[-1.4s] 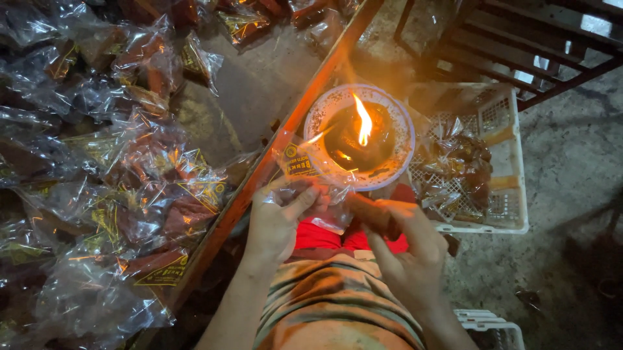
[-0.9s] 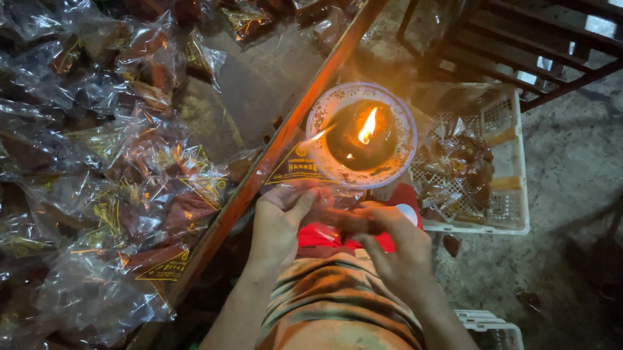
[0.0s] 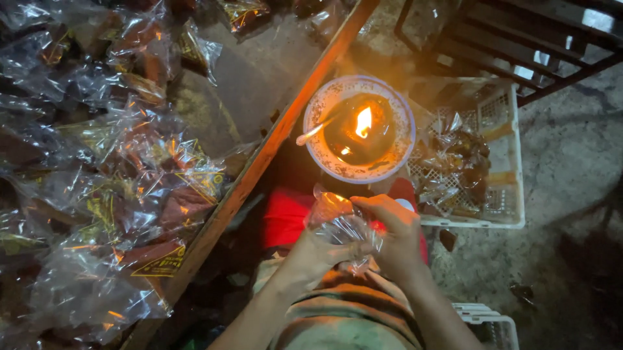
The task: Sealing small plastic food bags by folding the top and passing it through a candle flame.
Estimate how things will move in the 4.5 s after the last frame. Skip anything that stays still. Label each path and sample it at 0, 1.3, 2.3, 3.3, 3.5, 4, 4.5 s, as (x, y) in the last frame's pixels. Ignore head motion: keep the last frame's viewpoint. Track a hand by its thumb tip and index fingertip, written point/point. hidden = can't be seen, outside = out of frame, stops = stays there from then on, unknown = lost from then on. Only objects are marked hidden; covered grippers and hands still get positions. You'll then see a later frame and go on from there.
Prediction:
clear bag with brown triangular food: (339, 222) (375, 216) (380, 208) (375, 208) (366, 218) hidden hidden
clear bag with brown triangular food: (190, 200) (190, 200) (190, 200) (190, 200) (190, 200) (193, 193) (196, 187)
left hand: (373, 245)/(363, 240) (358, 227)/(342, 221) (378, 209)/(373, 192) (394, 217)/(388, 201) (385, 241)/(380, 193) (239, 165)/(246, 146) (205, 206)/(188, 185)
right hand: (349, 217)/(353, 204) (405, 202)/(422, 192) (404, 210)/(419, 220) (385, 192)/(385, 202) (381, 219)/(390, 217) (478, 206)/(456, 206) (425, 217)/(421, 219)

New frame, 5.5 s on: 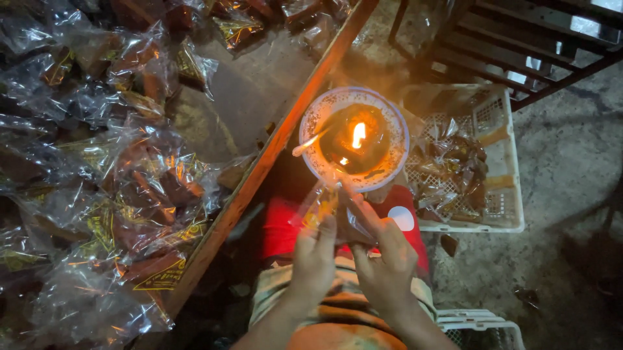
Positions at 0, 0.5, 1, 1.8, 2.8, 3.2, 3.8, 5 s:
clear bag with brown triangular food: (339, 214) (349, 227) (358, 243) (366, 238) (355, 222) (378, 214) (355, 183) hidden
left hand: (331, 215)/(359, 221) (335, 248)/(343, 220) (343, 239)/(354, 245) (353, 239)/(348, 226) (332, 200)/(333, 203) (371, 218)/(367, 204) (363, 162)/(367, 185) (197, 216)/(192, 187)
right hand: (368, 239)/(362, 203) (390, 212)/(377, 217) (412, 210)/(399, 223) (398, 217)/(409, 202) (386, 215)/(394, 229) (403, 220)/(419, 223) (416, 201)/(422, 208) (442, 206)/(433, 208)

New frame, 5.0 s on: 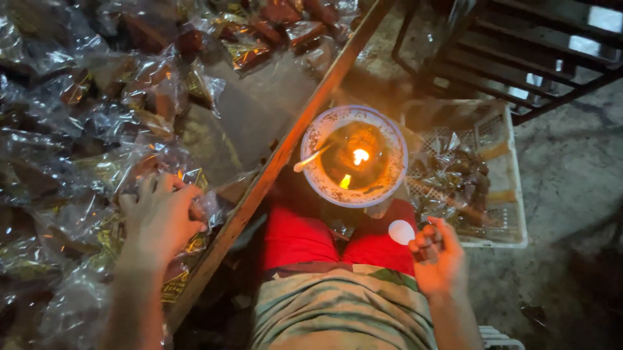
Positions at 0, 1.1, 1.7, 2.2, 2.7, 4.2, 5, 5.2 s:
clear bag with brown triangular food: (190, 206) (308, 238) (338, 276) (351, 239) (374, 262) (362, 232) (356, 197) (357, 193)
left hand: (202, 227)/(199, 200) (312, 237)/(315, 230) (351, 257)/(367, 242) (349, 233)/(355, 233) (369, 245)/(366, 261) (350, 219)/(344, 219) (358, 191)/(356, 201) (363, 192)/(359, 203)
right hand: (441, 221)/(433, 222) (324, 281)/(344, 225) (365, 256)/(356, 255) (369, 251)/(377, 225) (383, 251)/(388, 232) (381, 221)/(392, 227) (419, 198)/(428, 209) (395, 200)/(398, 202)

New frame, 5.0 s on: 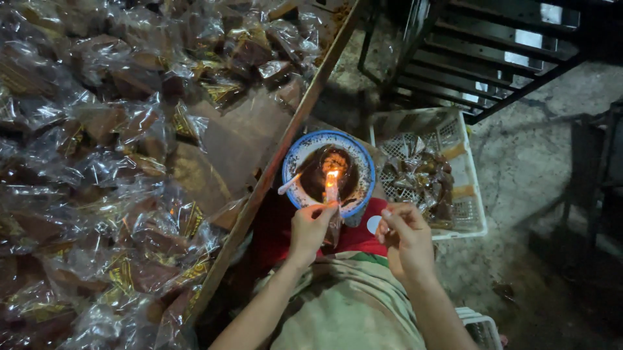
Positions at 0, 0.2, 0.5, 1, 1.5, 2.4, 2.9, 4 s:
clear bag with brown triangular food: (332, 214) (332, 213) (336, 223) (369, 227) hidden hidden hidden hidden
clear bag with brown triangular food: (188, 125) (188, 125) (188, 125) (188, 125) (184, 123) (332, 229) (337, 224) (338, 208)
left hand: (334, 207)/(333, 216) (338, 210)/(336, 219) (349, 232)/(335, 231) (367, 234)/(374, 201) (201, 120)/(170, 104) (329, 221)/(327, 224) (317, 214)/(318, 209) (351, 215)/(344, 225)
right hand: (382, 212)/(390, 220) (364, 214)/(367, 215) (347, 214)/(348, 221) (366, 225)/(365, 212) (432, 220)/(431, 219) (342, 233)/(345, 214) (365, 221)/(362, 223) (352, 205)/(353, 203)

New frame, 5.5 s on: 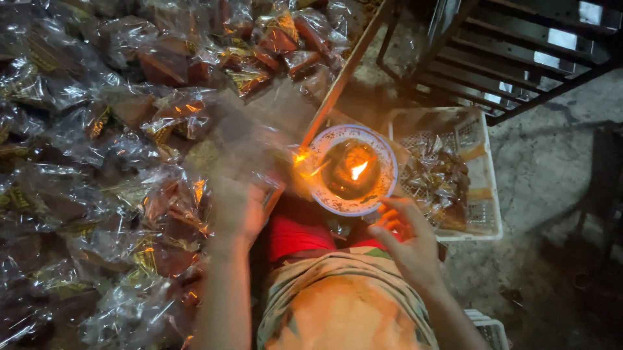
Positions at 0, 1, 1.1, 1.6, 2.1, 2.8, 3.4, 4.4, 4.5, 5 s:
clear bag with brown triangular food: (268, 170) (362, 235) (357, 244) (373, 238) (373, 224) (362, 230) (350, 210) (364, 238) (368, 242) hidden
left hand: (266, 186)/(260, 184) (364, 237)/(367, 233) (354, 243)/(361, 241) (363, 244)/(365, 223) (352, 218)/(356, 211) (351, 217)/(350, 215) (369, 213)/(355, 230) (375, 257)/(379, 212) (368, 259)/(389, 214) (266, 199)/(251, 202)
right hand: (373, 229)/(383, 203) (361, 231)/(372, 233) (366, 241)/(373, 236) (378, 222)/(384, 232) (392, 215)/(402, 198) (384, 224)/(391, 222) (419, 208)/(436, 218) (369, 229)/(375, 225) (369, 228)/(375, 229) (472, 214)/(471, 219)

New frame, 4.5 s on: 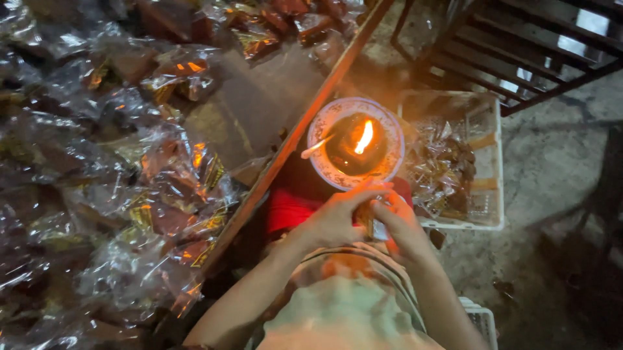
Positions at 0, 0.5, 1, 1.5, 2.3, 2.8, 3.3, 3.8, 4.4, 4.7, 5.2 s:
clear bag with brown triangular food: (248, 172) (246, 171) (280, 178) (335, 185) (366, 223) (363, 220) (369, 208) (373, 204) (358, 201) (372, 202) (356, 178)
left hand: (366, 230)/(392, 186) (266, 166)/(251, 169) (255, 129)/(273, 142) (338, 197)/(326, 171) (350, 220)/(353, 224) (344, 195)/(345, 158) (356, 210)/(360, 209) (354, 205)/(356, 190) (345, 193)/(346, 188) (377, 204)/(368, 193) (364, 165)/(367, 180)
right hand: (370, 201)/(375, 203) (477, 195)/(475, 200) (356, 214)/(379, 180) (347, 220)/(359, 193) (400, 182)/(400, 169) (382, 221)/(385, 223) (395, 196)/(390, 198) (408, 188)/(409, 184) (379, 198)/(392, 210) (385, 195)/(403, 206) (417, 187)/(426, 200)

